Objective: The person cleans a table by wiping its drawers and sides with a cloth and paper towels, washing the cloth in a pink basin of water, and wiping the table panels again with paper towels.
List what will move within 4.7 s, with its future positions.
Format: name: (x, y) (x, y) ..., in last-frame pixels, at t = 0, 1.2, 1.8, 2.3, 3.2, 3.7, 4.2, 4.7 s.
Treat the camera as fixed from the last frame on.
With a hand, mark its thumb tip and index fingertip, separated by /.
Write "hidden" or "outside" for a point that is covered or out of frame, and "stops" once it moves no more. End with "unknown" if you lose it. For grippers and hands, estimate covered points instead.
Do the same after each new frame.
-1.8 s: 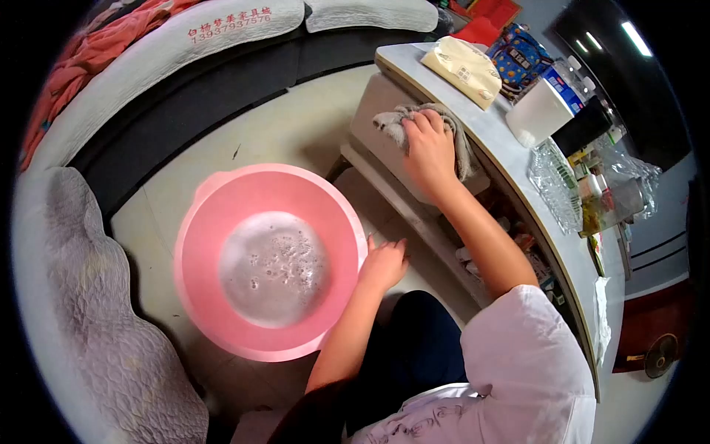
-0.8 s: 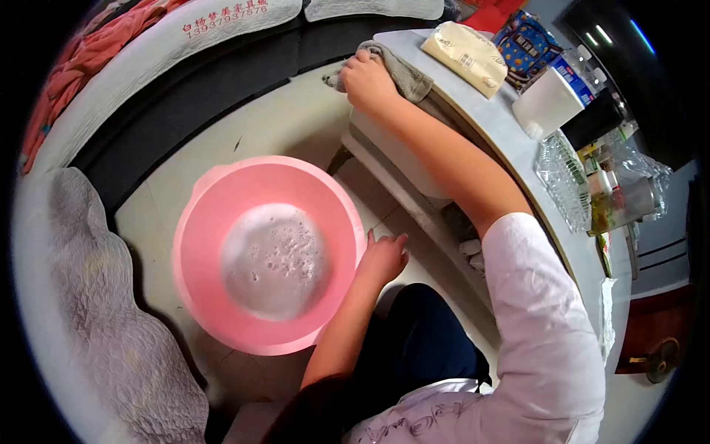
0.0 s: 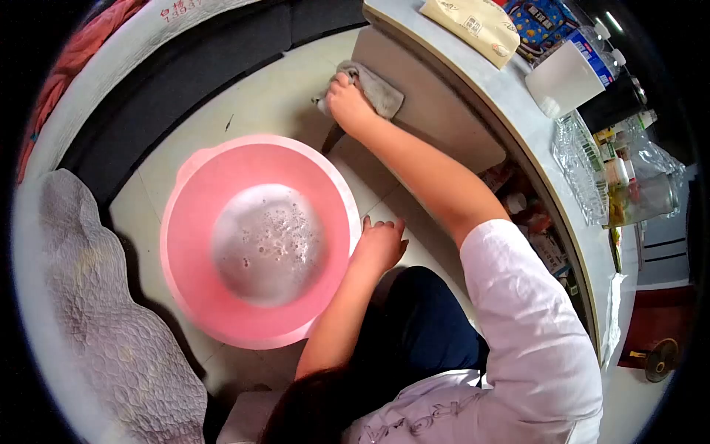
grey cleaning cloth: (368, 91) (417, 196) (350, 133) (407, 191) (385, 164) (357, 144) (443, 237) (513, 291)
left hand: (403, 244)/(399, 223) (407, 244)/(403, 225) (402, 227)/(367, 191) (384, 212)/(379, 182) (375, 215)/(356, 185) (369, 210)/(356, 186) (429, 255)/(408, 223) (465, 294)/(479, 277)
right hand: (340, 112)/(339, 104) (411, 207)/(409, 192) (349, 146)/(348, 138) (407, 205)/(403, 190) (383, 184)/(380, 165) (360, 158)/(359, 148) (440, 253)/(441, 232) (548, 298)/(533, 272)

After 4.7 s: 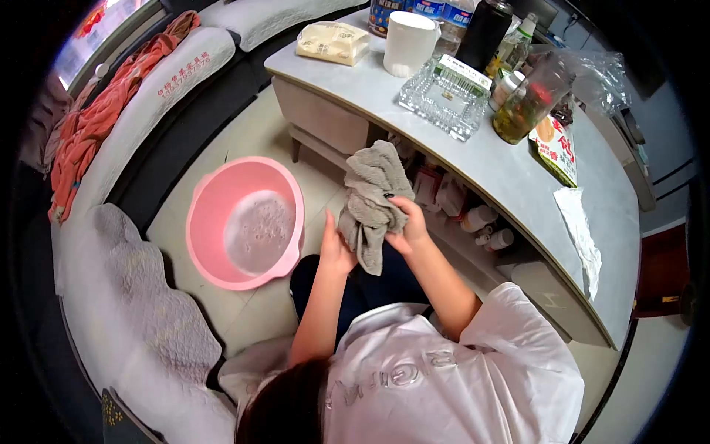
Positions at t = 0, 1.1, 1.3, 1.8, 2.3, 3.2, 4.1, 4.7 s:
grey cleaning cloth: (372, 202) (301, 229) (253, 218) (251, 241) (270, 234) (263, 226) (264, 231) (257, 235)
left hand: (333, 209)/(356, 202) (248, 189)/(249, 200) (190, 183)/(195, 195) (239, 231)/(232, 227) (279, 239)/(261, 223) (286, 238)/(285, 222) (287, 248)/(285, 234) (236, 220)/(233, 222)
right hand: (391, 197)/(375, 182) (354, 202)/(364, 194) (302, 193)/(304, 177) (252, 234)/(244, 228) (267, 187)/(255, 165) (262, 185)/(260, 162) (262, 187)/(260, 164) (249, 207)/(246, 184)

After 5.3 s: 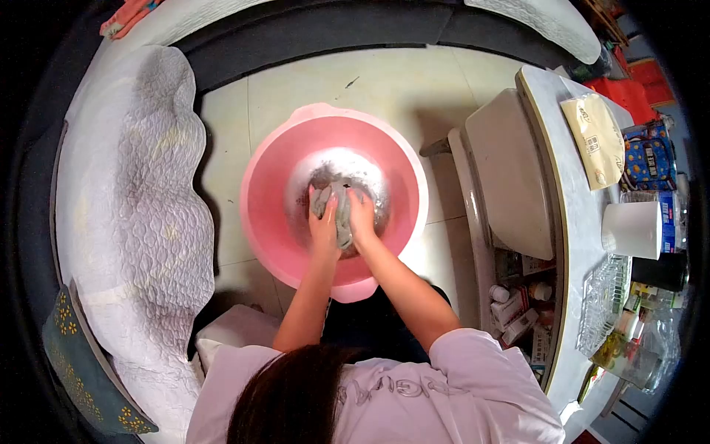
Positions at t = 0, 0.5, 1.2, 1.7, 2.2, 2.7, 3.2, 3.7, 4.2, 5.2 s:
grey cleaning cloth: (338, 211) (341, 213) (359, 220) (344, 222) (353, 225) (378, 250) (355, 251) (358, 266) (370, 236) (388, 258)
left hand: (330, 197)/(322, 187) (333, 205)/(335, 200) (373, 214)/(366, 210) (342, 201)/(339, 192) (311, 215)/(313, 216) (366, 250)/(367, 227) (313, 231)/(312, 212) (344, 283)/(351, 235) (288, 219)/(282, 199) (276, 222)/(286, 186)
right hand: (348, 188)/(348, 187) (347, 197)/(346, 197) (345, 200)/(332, 201) (349, 204)/(340, 203) (369, 226)/(396, 185) (390, 248)/(385, 191) (405, 236)/(414, 182) (420, 193)/(431, 185) (433, 208)/(427, 181) (525, 226)/(474, 197)

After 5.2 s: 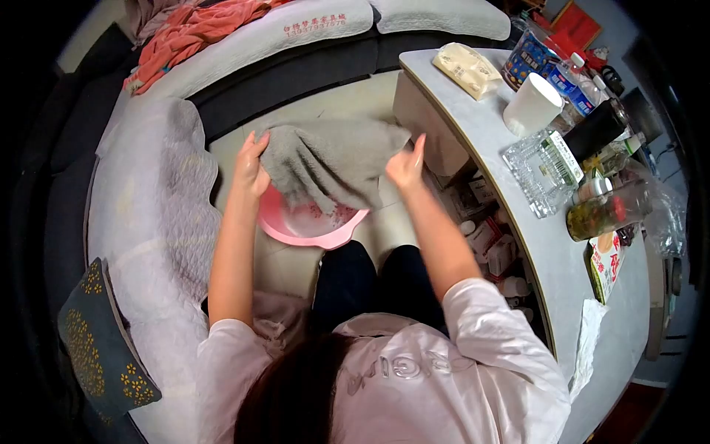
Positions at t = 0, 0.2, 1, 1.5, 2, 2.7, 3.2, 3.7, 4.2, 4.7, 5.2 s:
grey cleaning cloth: (331, 162) (309, 172) (308, 197) (340, 169) (351, 167) (416, 165) (430, 146) (439, 141) (436, 137) (435, 147) (430, 151)
left hand: (267, 134)/(271, 123) (275, 136)/(274, 120) (256, 170)/(250, 157) (277, 156)/(275, 149) (271, 140)/(275, 136) (415, 168)/(416, 161) (416, 137)/(414, 131) (445, 155)/(438, 140) (447, 147)/(427, 131) (435, 147)/(426, 137) (424, 135)/(413, 130)
right hand: (423, 133)/(381, 128) (358, 182)/(340, 190) (358, 176)/(359, 156) (407, 168)/(408, 163) (433, 172)/(433, 167) (419, 186)/(422, 171) (444, 171)/(454, 165) (437, 166)/(450, 148) (440, 162)/(457, 144) (452, 174)/(465, 164) (441, 186)/(450, 185)

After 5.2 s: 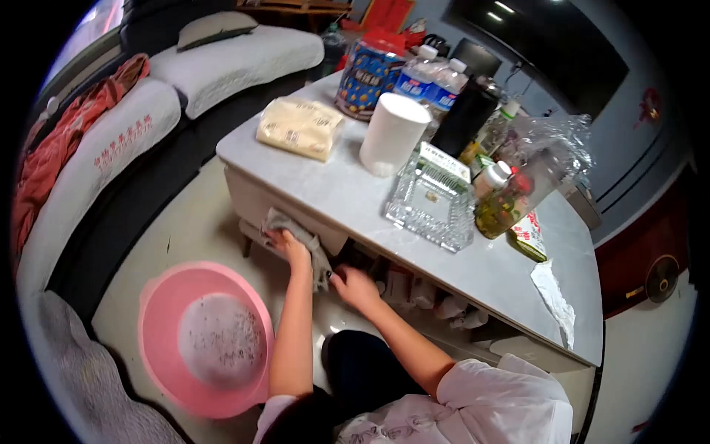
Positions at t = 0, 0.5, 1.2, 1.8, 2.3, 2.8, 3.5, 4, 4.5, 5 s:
grey cleaning cloth: (297, 241) (260, 220) (312, 240) (299, 232) (250, 212) (301, 232) (313, 233) (297, 228) (272, 222) (284, 249)
left hand: (282, 228)/(267, 227) (238, 206)/(235, 207) (306, 234)/(286, 232) (289, 223)/(274, 227) (232, 196)/(229, 199) (303, 223)/(273, 215) (328, 224)/(292, 215) (292, 210)/(266, 199) (261, 199)/(246, 198) (266, 226)/(261, 229)
right hand: (332, 277)/(338, 268) (325, 275)/(325, 264) (335, 275)/(346, 258) (336, 260)/(344, 251) (329, 266)/(333, 251) (343, 284)/(348, 267) (357, 303)/(361, 283) (346, 308)/(347, 287) (342, 309)/(342, 288) (362, 308)/(362, 289)

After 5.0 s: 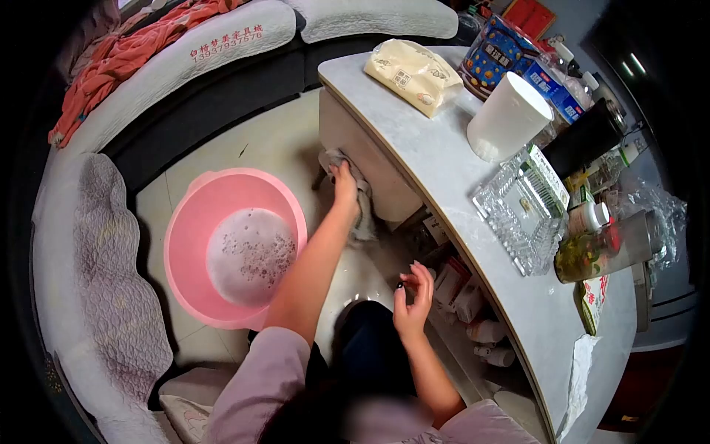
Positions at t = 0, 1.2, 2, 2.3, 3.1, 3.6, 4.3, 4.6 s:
grey cleaning cloth: (353, 194) (333, 176) (330, 176) (337, 187) (353, 216) (375, 236) (377, 289) (292, 267)
white paper towel: (580, 379) (580, 379) (580, 379) (580, 379) (580, 379) (580, 379) (578, 380) (564, 375)
left hand: (344, 163)/(338, 166) (341, 175)/(326, 163) (338, 179)/(328, 160) (344, 188)/(333, 168) (369, 229)/(362, 204) (384, 249)/(381, 225) (359, 276)/(356, 254) (290, 264)/(275, 229)
right hand: (402, 287)/(412, 267) (366, 294)/(372, 275) (363, 291)/(369, 271) (362, 294)/(367, 273) (379, 293)/(386, 273) (409, 314)/(418, 295) (565, 360)/(577, 350) (565, 369)/(578, 359)

